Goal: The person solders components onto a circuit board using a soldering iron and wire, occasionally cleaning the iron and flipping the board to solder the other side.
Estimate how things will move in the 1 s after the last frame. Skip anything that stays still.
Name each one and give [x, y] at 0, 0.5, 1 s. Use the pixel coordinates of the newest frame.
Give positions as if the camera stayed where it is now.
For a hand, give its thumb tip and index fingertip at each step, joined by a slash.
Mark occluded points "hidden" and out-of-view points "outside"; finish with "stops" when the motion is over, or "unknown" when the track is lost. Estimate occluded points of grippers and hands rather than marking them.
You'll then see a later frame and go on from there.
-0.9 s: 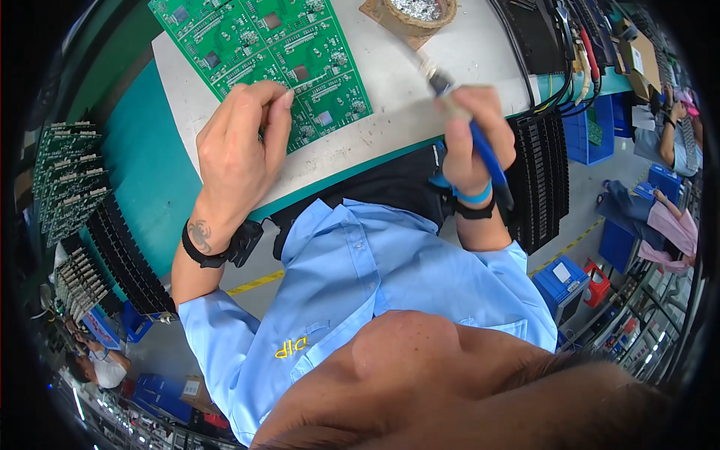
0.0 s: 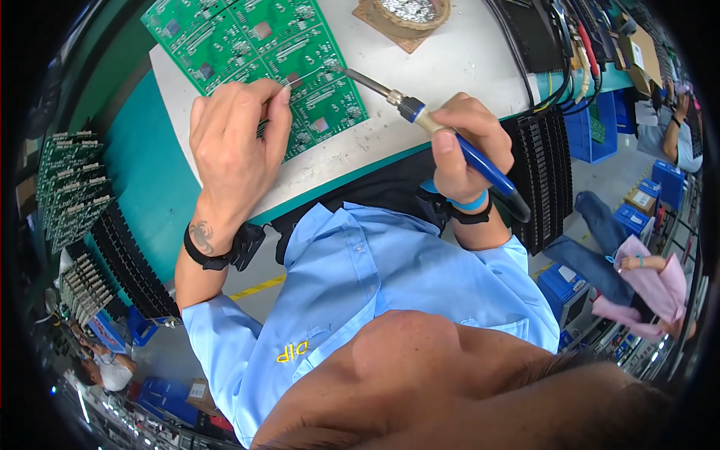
right hand: [431, 130]/[435, 112] [420, 123]/[425, 108] [417, 118]/[424, 105]

